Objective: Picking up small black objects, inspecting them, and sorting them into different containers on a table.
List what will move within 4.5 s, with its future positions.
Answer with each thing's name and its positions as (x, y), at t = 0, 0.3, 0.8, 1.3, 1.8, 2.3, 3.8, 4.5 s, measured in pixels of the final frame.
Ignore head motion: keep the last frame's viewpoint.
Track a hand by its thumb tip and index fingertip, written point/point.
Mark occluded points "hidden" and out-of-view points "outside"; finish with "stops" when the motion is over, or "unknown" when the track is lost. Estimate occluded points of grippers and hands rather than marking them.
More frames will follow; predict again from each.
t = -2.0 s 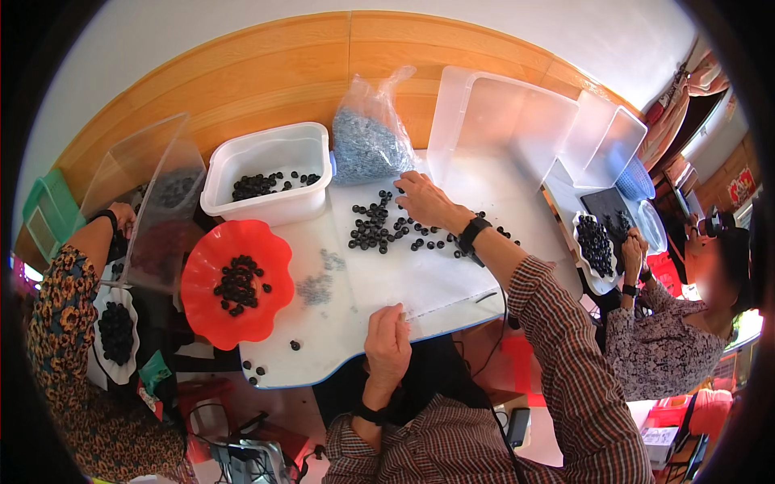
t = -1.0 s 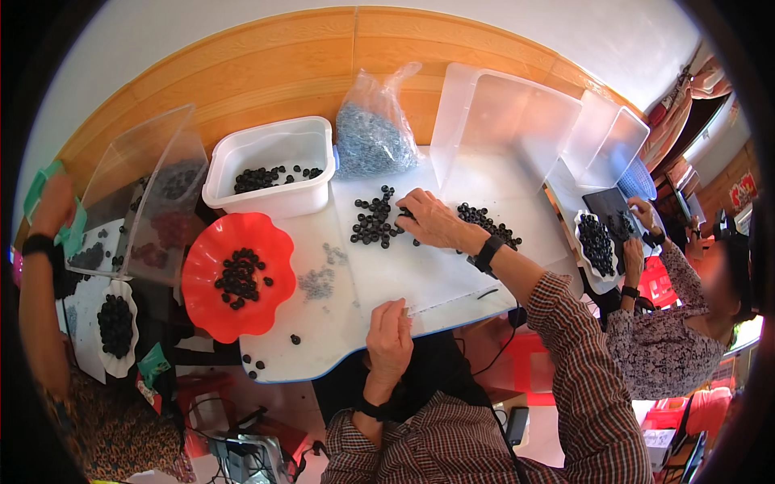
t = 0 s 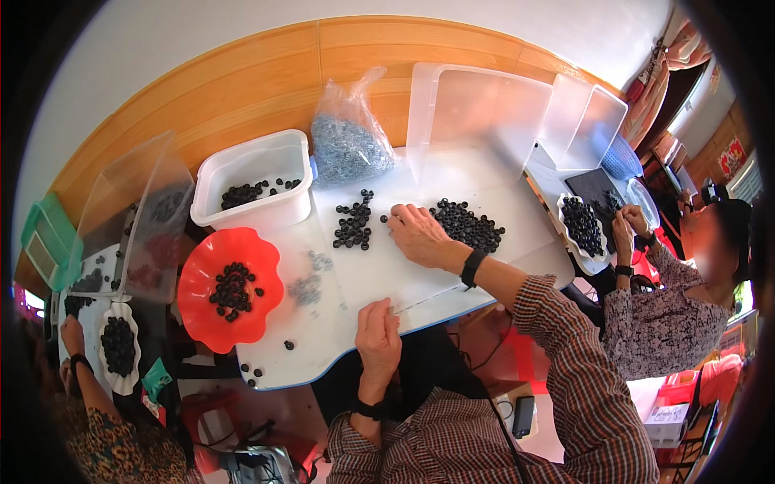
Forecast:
black round plastic cap: hidden hidden hidden hidden hidden hidden (398, 273) (353, 331)
small bunch of black caps: hidden hidden hidden hidden (383, 235) (389, 260) stops
left hand: (384, 312)/(386, 301) (388, 313)/(387, 300) (386, 311)/(386, 301) (387, 311)/(388, 300) (386, 312)/(388, 300) (391, 316)/(388, 302) (387, 312)/(387, 301) (350, 334)/(354, 322)
right hand: (395, 236)/(394, 226) (415, 233)/(414, 225) (387, 205)/(368, 195) (387, 211)/(365, 206) (400, 234)/(377, 230) (411, 256)/(386, 252) (401, 277)/(404, 272) (366, 322)/(367, 319)

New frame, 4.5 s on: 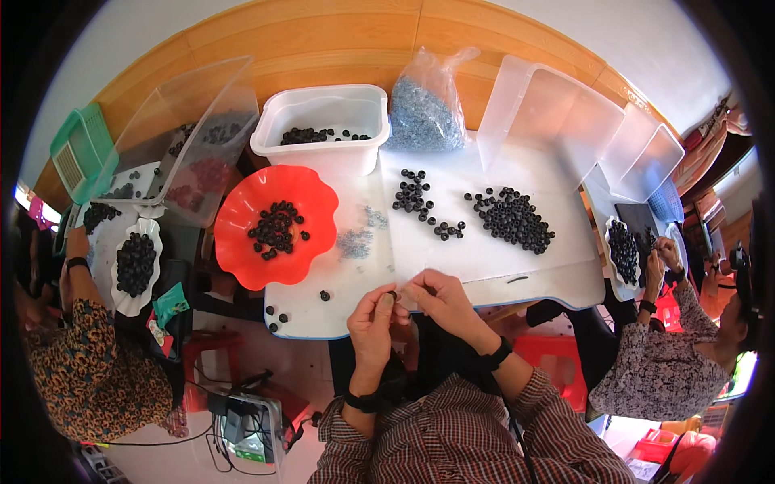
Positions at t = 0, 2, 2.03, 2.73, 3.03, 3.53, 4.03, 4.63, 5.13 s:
black round plastic cap: (392, 295) (422, 303) (423, 303) (413, 297) stops
left hand: (389, 298)/(395, 287) (416, 301)/(425, 294) (417, 301)/(427, 295) (404, 293)/(415, 287) stops
right hand: (409, 289)/(409, 286) (430, 303)/(432, 302) (431, 302)/(433, 302) (458, 264)/(461, 261) (451, 266)/(453, 262) (445, 266)/(446, 262) (406, 405)/(377, 402) outside (470, 288)/(469, 277)

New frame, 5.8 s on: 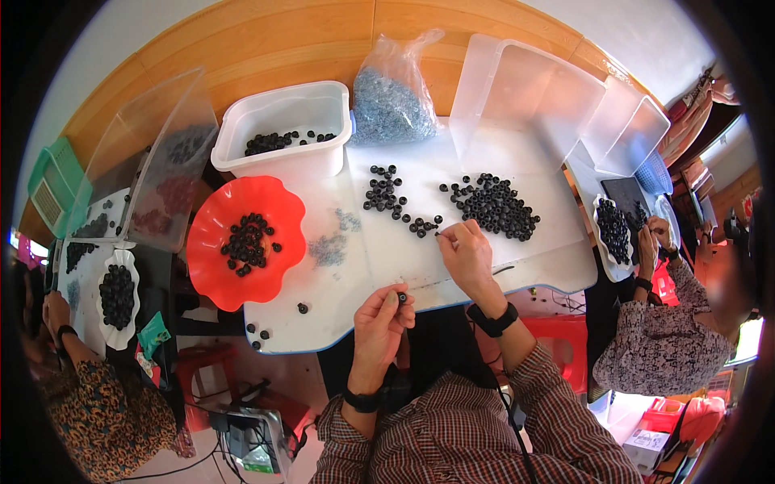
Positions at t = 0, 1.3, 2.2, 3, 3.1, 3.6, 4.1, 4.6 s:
black round plastic cap: (401, 298) (403, 297) (415, 292) (418, 295) (418, 295) (413, 298) (407, 300) hidden
small black plastic pin: (437, 234) (439, 260) (426, 291) (423, 293) (422, 293) hidden hidden hidden
left hand: (391, 294)/(404, 286) (391, 294)/(404, 286) (403, 289)/(416, 282) (407, 292)/(415, 282) (406, 291)/(414, 281) (412, 296)/(411, 284) (399, 295)/(410, 285) (409, 292)/(411, 279)
right hand: (443, 238)/(446, 238) (444, 263)/(437, 256) (432, 296)/(426, 286) (427, 296)/(423, 287) (427, 297)/(424, 288) (423, 303)/(422, 295) (428, 307)/(426, 296) (421, 306)/(419, 292)

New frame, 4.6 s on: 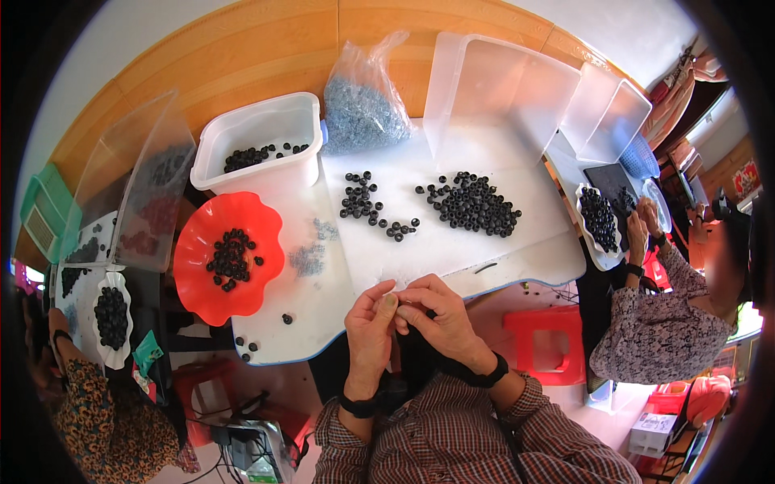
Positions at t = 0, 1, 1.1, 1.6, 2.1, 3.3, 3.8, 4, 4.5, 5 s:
black round plastic cap: hidden hidden hidden hidden hidden (397, 237) (397, 237) (397, 237) (403, 253) (408, 270)
left hand: (390, 296)/(392, 283) (243, 285)/(255, 272) (272, 281)/(280, 269) (396, 285)/(395, 278) (337, 289)/(333, 284) (395, 286)/(402, 290) (395, 260)/(394, 256) (394, 241)/(395, 234) (400, 241)/(399, 238) (400, 268)/(409, 260)
right hand: (403, 309)/(399, 296) (424, 248)/(422, 242) (425, 240)/(422, 235) (418, 235)/(420, 230) (422, 248)/(427, 245) (411, 286)/(405, 277) (430, 281)/(429, 281) stops

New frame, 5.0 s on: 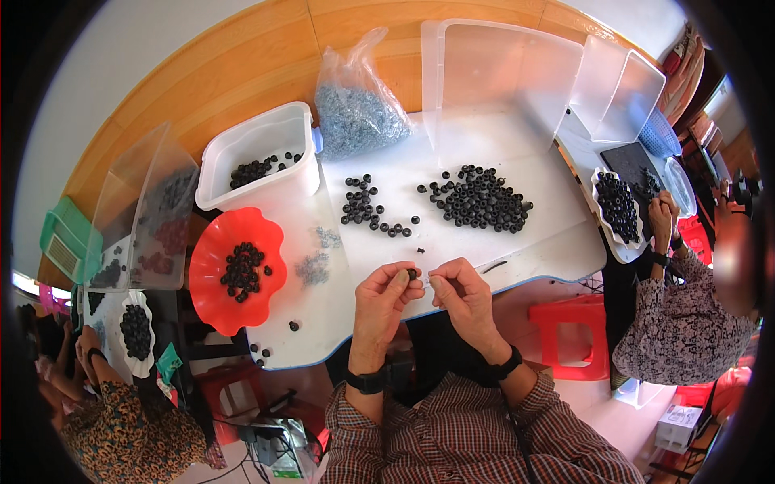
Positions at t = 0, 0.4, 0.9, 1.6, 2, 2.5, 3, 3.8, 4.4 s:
small black plastic pin: (420, 250) (420, 250) (420, 250) (420, 252) (429, 264) (426, 281) (421, 290) hidden hidden
black round plastic cap: (412, 275) (421, 282) (420, 289) (404, 289) (405, 287) (414, 288) (417, 290) (417, 295) hidden
left hand: (403, 273)/(412, 264) (411, 281)/(419, 271) (412, 288)/(420, 277) (395, 287)/(405, 277) (396, 286)/(406, 275) (403, 287)/(412, 276) (405, 289)/(412, 277) (407, 293)/(413, 283) (411, 297)/(416, 289)
right hand: (436, 281)/(434, 281) (433, 280)/(431, 280) (428, 290)/(429, 287) (423, 258)/(421, 248) (435, 264)/(426, 255) (435, 281)/(427, 273) (427, 292)/(420, 282) (426, 295)/(421, 286) (424, 305)/(420, 299)

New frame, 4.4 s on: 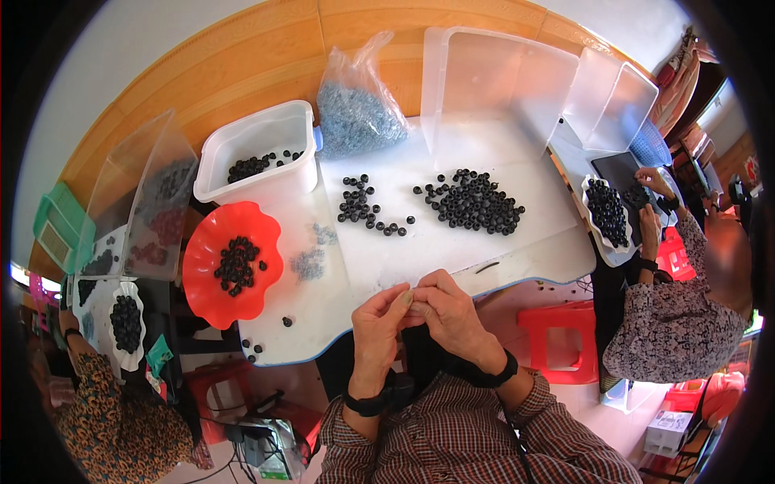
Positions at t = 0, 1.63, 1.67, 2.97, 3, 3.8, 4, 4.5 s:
small black plastic piece: hidden hidden hidden (402, 268) (400, 272) (403, 260) (404, 257) (406, 250)
left hand: (404, 294)/(409, 287) (239, 287)/(247, 275) (241, 288)/(248, 276) (397, 285)/(395, 271) (400, 285)/(397, 270) (385, 284)/(384, 274) stops
right hand: (418, 302)/(414, 295) (446, 245)/(443, 239) (452, 234)/(449, 229) (411, 259)/(413, 259) (407, 268)/(407, 268) (410, 268)/(415, 265) (413, 256)/(417, 253) (426, 202)/(428, 199)

